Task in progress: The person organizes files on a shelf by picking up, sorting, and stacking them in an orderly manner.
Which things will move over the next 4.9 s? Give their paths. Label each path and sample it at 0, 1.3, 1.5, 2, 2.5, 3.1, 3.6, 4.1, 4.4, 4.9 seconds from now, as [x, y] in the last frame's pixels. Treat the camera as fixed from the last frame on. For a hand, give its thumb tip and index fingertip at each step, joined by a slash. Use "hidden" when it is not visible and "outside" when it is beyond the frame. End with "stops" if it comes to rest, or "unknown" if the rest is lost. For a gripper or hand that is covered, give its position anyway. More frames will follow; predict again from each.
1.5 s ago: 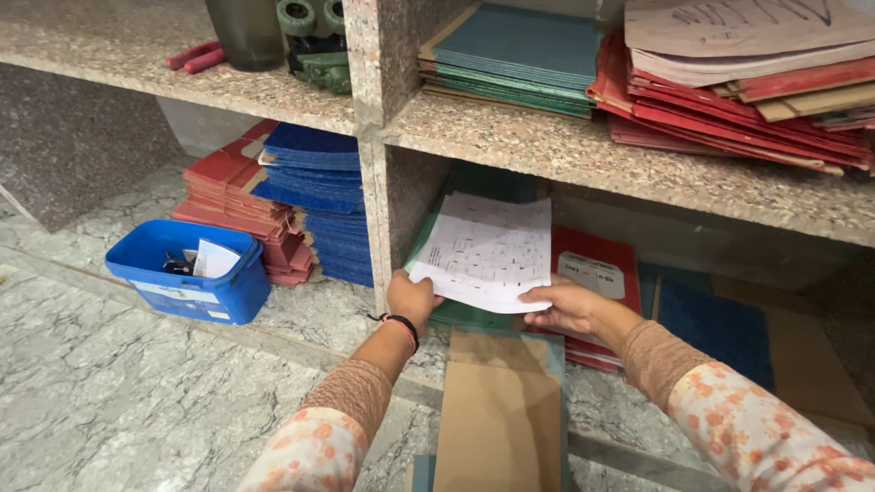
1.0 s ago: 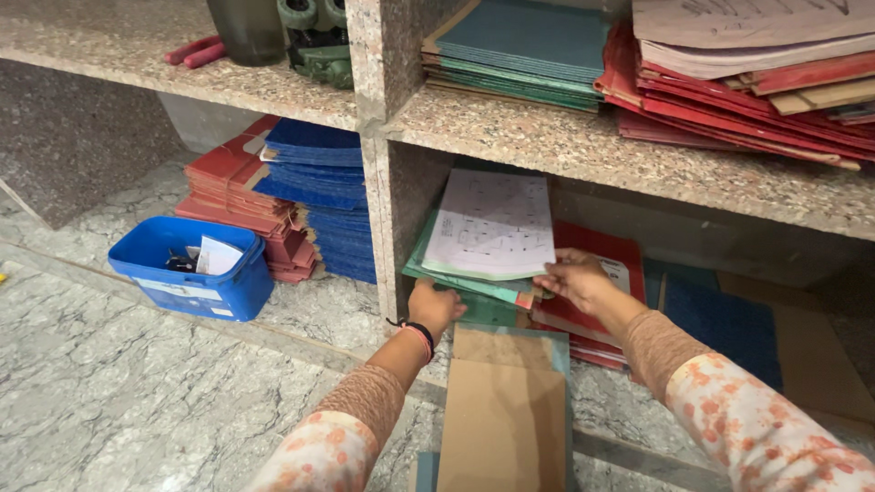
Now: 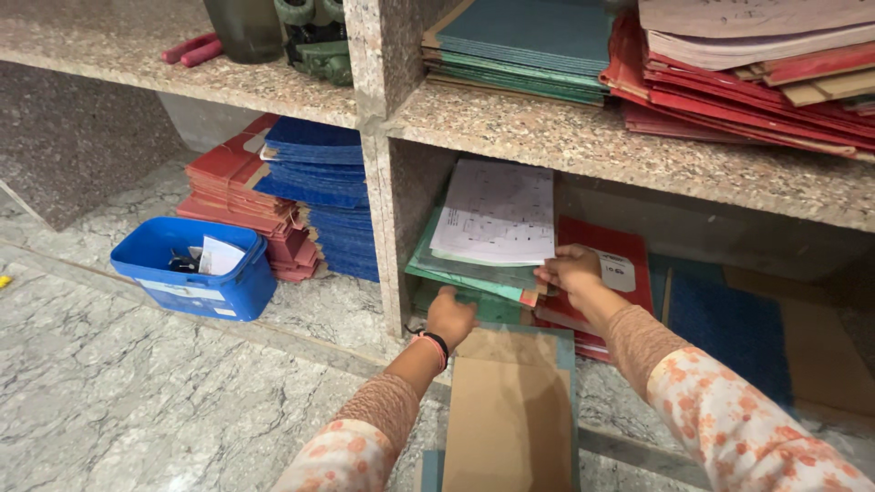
teal folders with tan spines: [526, 29] [526, 29] [526, 29] [526, 29] [526, 29] [526, 29] [503, 21] [498, 5] [501, 4] [508, 9]
left hand: [472, 305]/[457, 292] [566, 300]/[559, 285] [654, 289]/[646, 277] [788, 161]/[771, 120] [472, 49]/[483, 52] [464, 83]/[473, 93] [470, 99]/[475, 100] [481, 103]/[485, 102] stops
right hand: [548, 260]/[548, 252] [570, 326]/[568, 294] [665, 313]/[655, 283] [803, 233]/[816, 209] [616, 119]/[637, 110] [609, 61]/[597, 55] [609, 59]/[583, 52] [592, 49]/[566, 35] [587, 51]/[565, 43] [593, 56]/[570, 47]

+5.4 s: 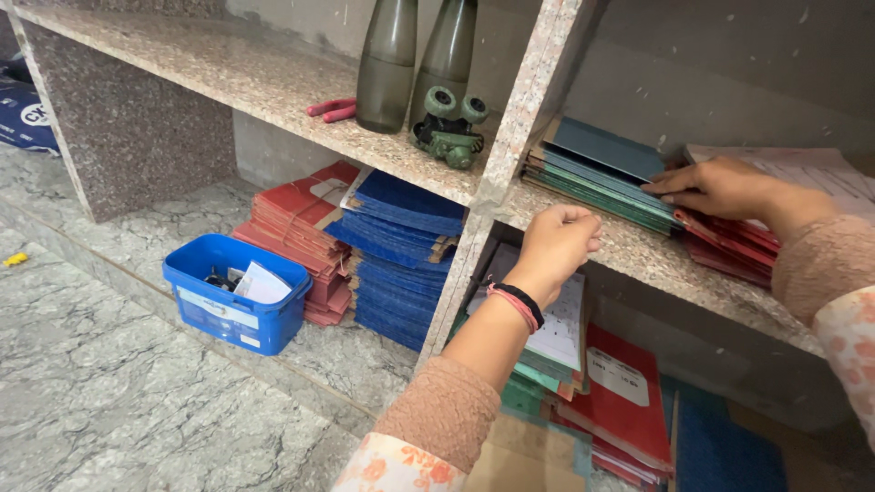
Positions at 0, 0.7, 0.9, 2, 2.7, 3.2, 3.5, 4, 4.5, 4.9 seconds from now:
teal folders with tan spines: [604, 149] [602, 142] [604, 142] [633, 214] [750, 309] outside outside [687, 485] outside outside
left hand: [597, 218]/[597, 220] [601, 226]/[603, 227] [600, 227]/[601, 229] [552, 189]/[587, 201] [690, 294]/[683, 298] [861, 346]/[826, 364] [855, 398]/[794, 405] [719, 363]/[697, 374] [559, 385]/[527, 391] [592, 447]/[573, 433]
right hand: [669, 205]/[646, 189] [671, 201]/[654, 178] [670, 199]/[655, 176] [699, 285]/[695, 280] [823, 437]/[872, 374] outside outside/[841, 454] outside [792, 484]/[754, 471] outside

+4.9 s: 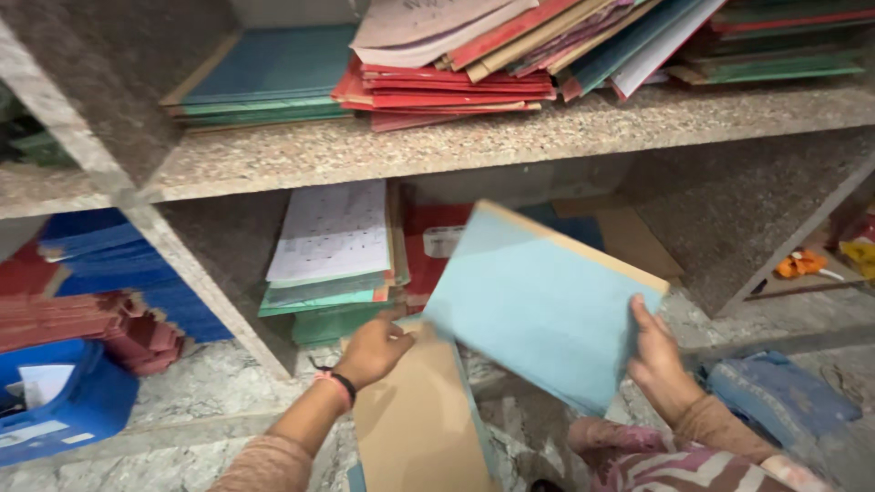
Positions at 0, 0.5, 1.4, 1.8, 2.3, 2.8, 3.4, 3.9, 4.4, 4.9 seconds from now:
teal folders with tan spines: [544, 303] [544, 299] [560, 261] [549, 260] [537, 241] [540, 250] [535, 238] [517, 238] [517, 238] hidden
dark blue patterned folder: [577, 230] [577, 230] [577, 230] [577, 230] hidden hidden hidden [573, 216] [557, 211] [455, 223]
left hand: [414, 337]/[402, 332] [502, 347]/[498, 335] [455, 343]/[456, 328] [454, 333]/[457, 322] [446, 327]/[450, 316] [444, 319]/[447, 308] [439, 314]/[443, 306] [430, 314]/[434, 305] [437, 299]/[440, 290] [439, 287]/[446, 284]
right hand: [636, 297]/[625, 295] [609, 338]/[593, 332] [618, 307]/[612, 307] [603, 315]/[598, 319] [601, 299]/[613, 275] [607, 288]/[603, 284] [612, 254]/[613, 256] [685, 235]/[667, 218] [702, 220]/[684, 213] [637, 218]/[624, 220]

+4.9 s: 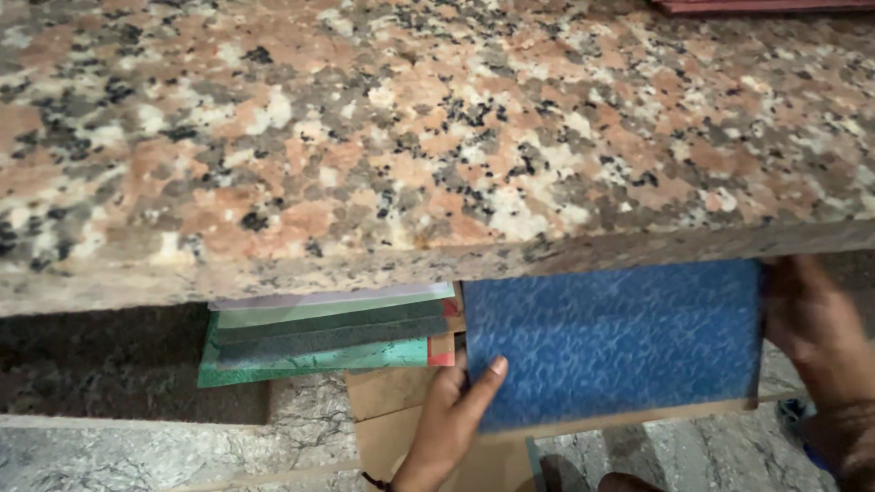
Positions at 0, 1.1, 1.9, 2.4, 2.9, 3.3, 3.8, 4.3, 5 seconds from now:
teal folders with tan spines: hidden [626, 275] [615, 267] [605, 267] [595, 272] stops
dark blue patterned folder: [612, 342] [525, 327] [545, 360] [585, 405] outside hidden hidden hidden hidden
left hand: [497, 366]/[503, 353] [472, 362]/[480, 365] [477, 390]/[474, 386] [489, 421]/[480, 408] outside/[520, 467] outside unknown
right hand: [802, 245]/[766, 239] [649, 311]/[660, 295] [620, 345]/[627, 318] [615, 339]/[615, 311] [608, 358]/[600, 341] [538, 403]/[515, 377] outside outside outside/[193, 452]

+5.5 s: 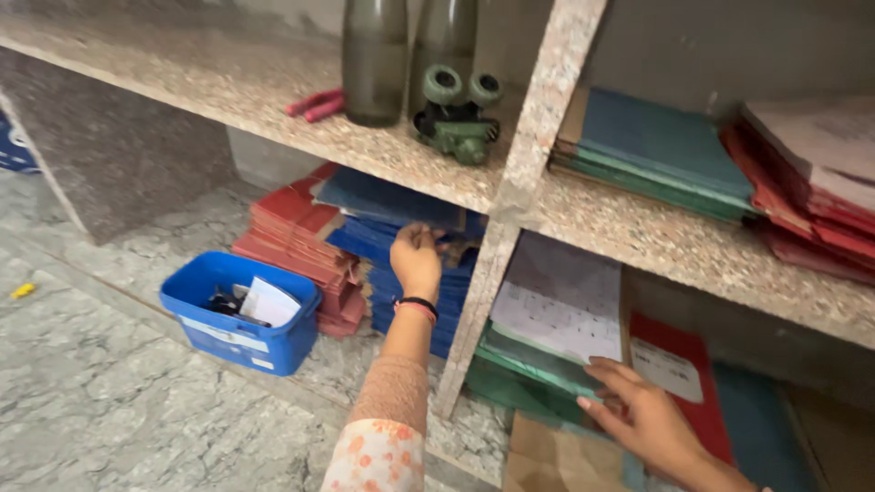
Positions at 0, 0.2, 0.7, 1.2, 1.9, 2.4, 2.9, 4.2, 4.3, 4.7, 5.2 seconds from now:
two-tone blue and green folder: [654, 142] [654, 142] [654, 142] [654, 142] [636, 134] [645, 110] [645, 126] [693, 241] [699, 253] [702, 289] [794, 288]
left hand: [428, 229]/[430, 227] [441, 227]/[442, 226] [487, 175]/[492, 179] [684, 168]/[687, 165] [673, 299]/[641, 218] [665, 296]/[646, 214] [667, 311]/[654, 213] [658, 296]/[645, 269] [665, 304]/[650, 276] [695, 351]/[670, 313] [866, 425]/[815, 379]
right hand: [581, 400]/[586, 367] [606, 426]/[601, 391] [730, 398]/[735, 347] [787, 275]/[791, 259] [708, 180]/[711, 175] [716, 159]/[704, 140] [706, 183]/[702, 183] [791, 425]/[800, 420] [813, 457]/[835, 447] outside outside

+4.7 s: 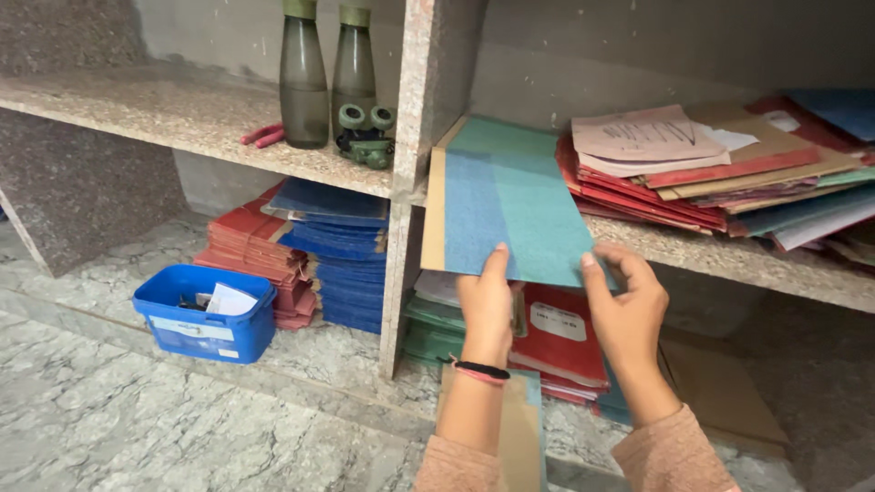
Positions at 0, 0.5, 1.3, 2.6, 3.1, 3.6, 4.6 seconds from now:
two-tone blue and green folder: [503, 216] [549, 209] [592, 206] [637, 364] [598, 390] [607, 337] [659, 382]
left hand: [500, 249]/[492, 235] [562, 262]/[552, 251] [484, 250]/[503, 241] [523, 312]/[482, 318] [516, 319]/[515, 325] [557, 341]/[556, 350] [597, 380]/[598, 380]
right hand: [589, 260]/[595, 252] [609, 261]/[595, 247] [709, 254]/[691, 234] [715, 347]/[708, 339] [674, 345]/[692, 344] [618, 389]/[615, 442] [688, 422]/[675, 427]

